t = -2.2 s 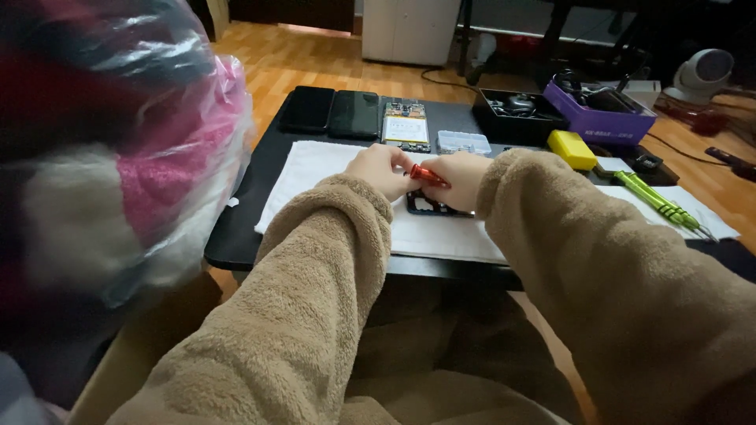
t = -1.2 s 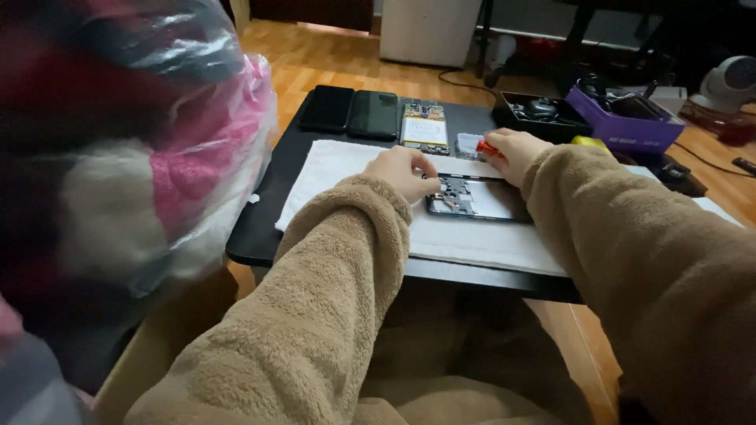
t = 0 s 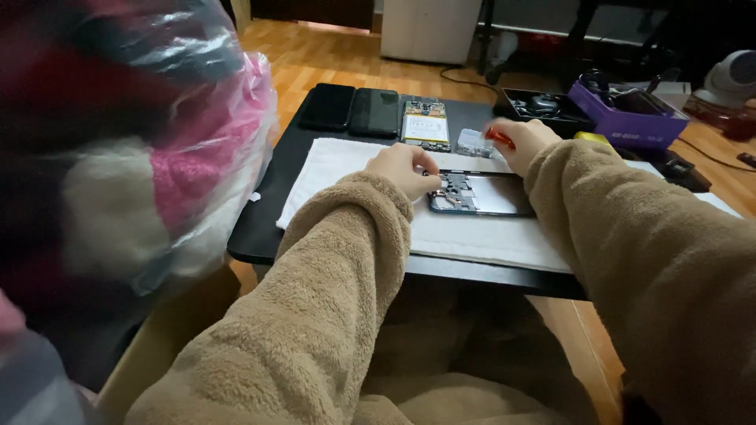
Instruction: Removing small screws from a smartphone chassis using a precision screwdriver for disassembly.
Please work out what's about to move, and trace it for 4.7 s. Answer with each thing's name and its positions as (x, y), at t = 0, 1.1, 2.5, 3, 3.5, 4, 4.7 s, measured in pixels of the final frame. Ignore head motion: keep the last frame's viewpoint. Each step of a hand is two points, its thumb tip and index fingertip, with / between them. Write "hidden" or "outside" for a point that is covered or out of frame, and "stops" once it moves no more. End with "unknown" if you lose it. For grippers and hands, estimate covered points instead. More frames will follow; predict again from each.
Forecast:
red precision screwdriver: (500, 138) (496, 141) (456, 137) (582, 143) (577, 147) stops
small clear plastic screw box: (475, 143) (473, 142) hidden (496, 146) stops
left hand: (439, 186)/(437, 176) (438, 182)/(437, 172) (442, 162)/(440, 149) (435, 161)/(433, 156) (425, 157)/(435, 164) (406, 168)/(430, 174) (411, 168)/(433, 176)
right hand: (493, 147)/(489, 138) (494, 150)/(490, 145) (445, 155)/(445, 161) (575, 158)/(582, 157) (568, 167)/(574, 165) (568, 166)/(572, 160) (561, 163)/(569, 153)

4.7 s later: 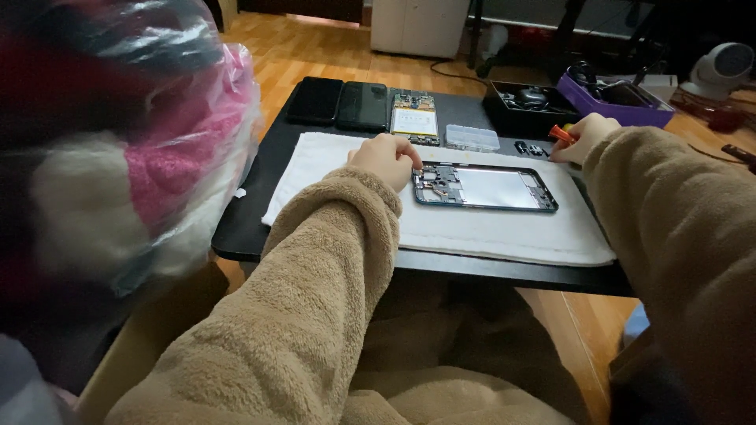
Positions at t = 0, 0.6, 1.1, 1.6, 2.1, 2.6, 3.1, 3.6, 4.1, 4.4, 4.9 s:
red precision screwdriver: (563, 136) (548, 38) (460, 120) (456, 116) (453, 118) (431, 115) (435, 112) (427, 116) (433, 117) (427, 115) (450, 117)
left hand: (401, 161)/(423, 170) (387, 162)/(418, 161) (410, 162)/(421, 156) (411, 166)/(421, 160) (411, 165)/(421, 158) (412, 165)/(423, 167) (427, 162)/(427, 163) (416, 165)/(418, 166) (426, 170)/(423, 166) (425, 171)/(423, 166) (393, 148)/(418, 159)
right hand: (550, 155)/(557, 146) (542, 15)/(506, 63) (424, 129)/(434, 149) (427, 123)/(429, 142) (426, 122)/(427, 143) (406, 129)/(415, 142) (413, 129)/(408, 131) (411, 131)/(408, 133) (407, 134)/(432, 139) (409, 135)/(428, 136) (427, 136)/(421, 142)

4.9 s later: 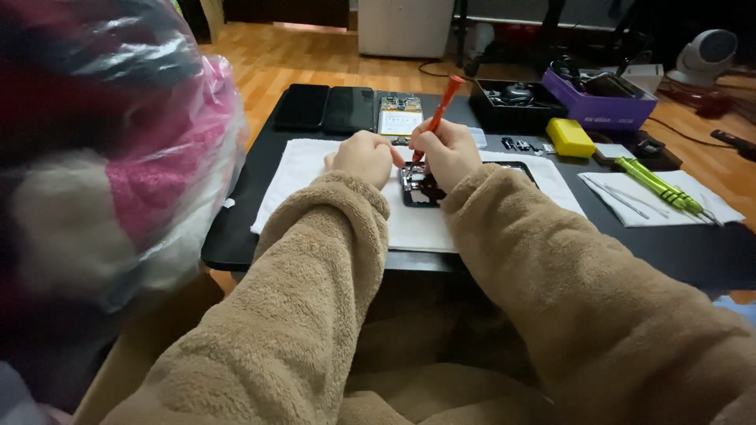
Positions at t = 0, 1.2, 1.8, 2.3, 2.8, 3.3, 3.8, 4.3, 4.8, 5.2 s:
left hand: (380, 153)/(406, 163) (410, 176)/(412, 171) (405, 165)/(411, 171) (406, 156)/(405, 163) (390, 165)/(395, 178) (389, 165)/(400, 178) (391, 169)/(393, 180) (400, 164)/(401, 171) (392, 165)/(399, 178) (390, 166)/(403, 178)
right hand: (414, 139)/(408, 145) (424, 162)/(411, 157) (400, 135)/(415, 153) (414, 151)/(427, 156) (426, 155)/(410, 154) (391, 130)/(407, 157) (409, 153)/(417, 156) (420, 159)/(413, 166) (405, 145)/(413, 149) (416, 161)/(410, 153)

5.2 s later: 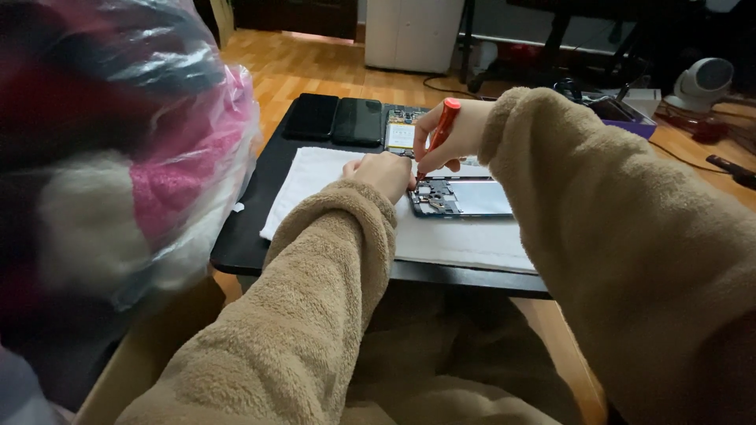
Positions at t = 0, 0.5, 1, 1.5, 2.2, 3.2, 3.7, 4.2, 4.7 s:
right hand: (424, 172)/(419, 165) (435, 165)/(423, 168) (406, 148)/(419, 169) (423, 176)/(421, 165) (425, 168)/(416, 169) (427, 169)/(417, 160) (434, 167)/(418, 166) (436, 165)/(420, 166) (434, 155)/(429, 161)

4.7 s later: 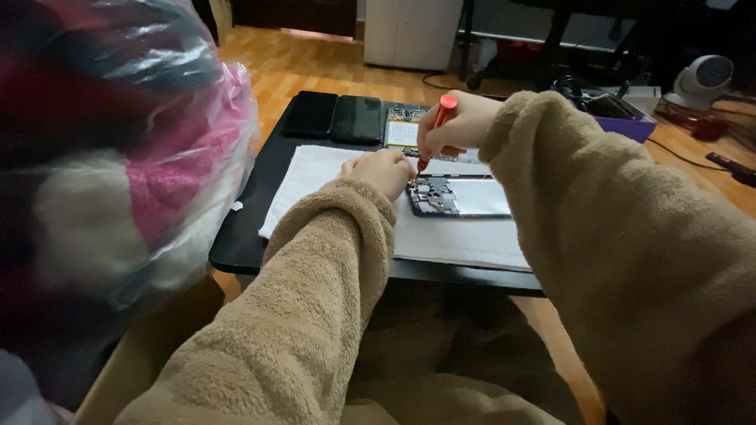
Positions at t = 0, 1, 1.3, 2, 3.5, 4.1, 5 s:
red precision screwdriver: (435, 132) (415, 158) (409, 167) (475, 136) (475, 131) (479, 134) (483, 134)
small clear plastic screw box: hidden hidden hidden (459, 150) (458, 145) (473, 155) (479, 151)
left hand: (401, 166)/(414, 178) (403, 175)/(413, 174) (404, 176)/(412, 173) (401, 178)/(414, 178) (423, 154)/(430, 152) (455, 159)/(455, 155) (455, 152)/(461, 160)
right hand: (432, 153)/(427, 159) (415, 185)/(416, 180) (411, 181)/(424, 185) (475, 150)/(477, 143) (470, 144)/(476, 139) (477, 146)/(480, 142) (476, 142)/(477, 138)

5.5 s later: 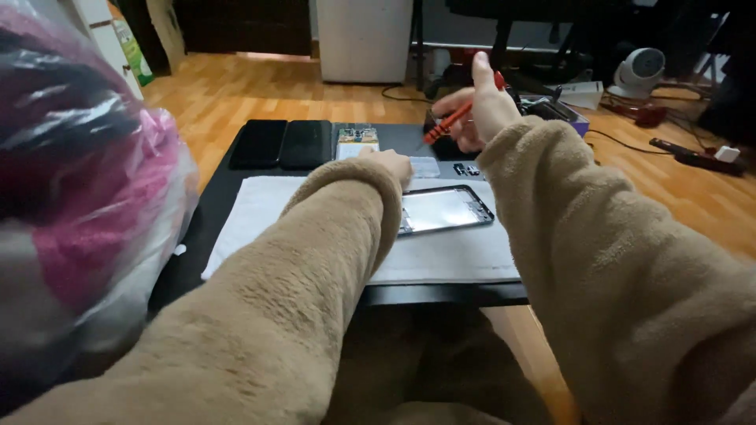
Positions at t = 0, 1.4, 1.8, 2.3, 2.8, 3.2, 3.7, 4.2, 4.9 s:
red precision screwdriver: (461, 112) (389, 160) (373, 158) (382, 163) (387, 166) (388, 163) (395, 166) (389, 168) (389, 168)
open smartphone chassis: (435, 210) (419, 210) (408, 216) stops
left hand: (405, 179)/(400, 192) (371, 203)/(375, 193) (369, 208)/(376, 199) (364, 207)/(371, 196) stops
right hand: (484, 54)/(432, 114) (364, 180)/(372, 181) (352, 197)/(364, 196) (350, 184)/(360, 191) (378, 207)/(370, 194) (359, 182)/(376, 206) (381, 191)/(384, 202) (372, 200)/(367, 203) (371, 204)/(372, 197)

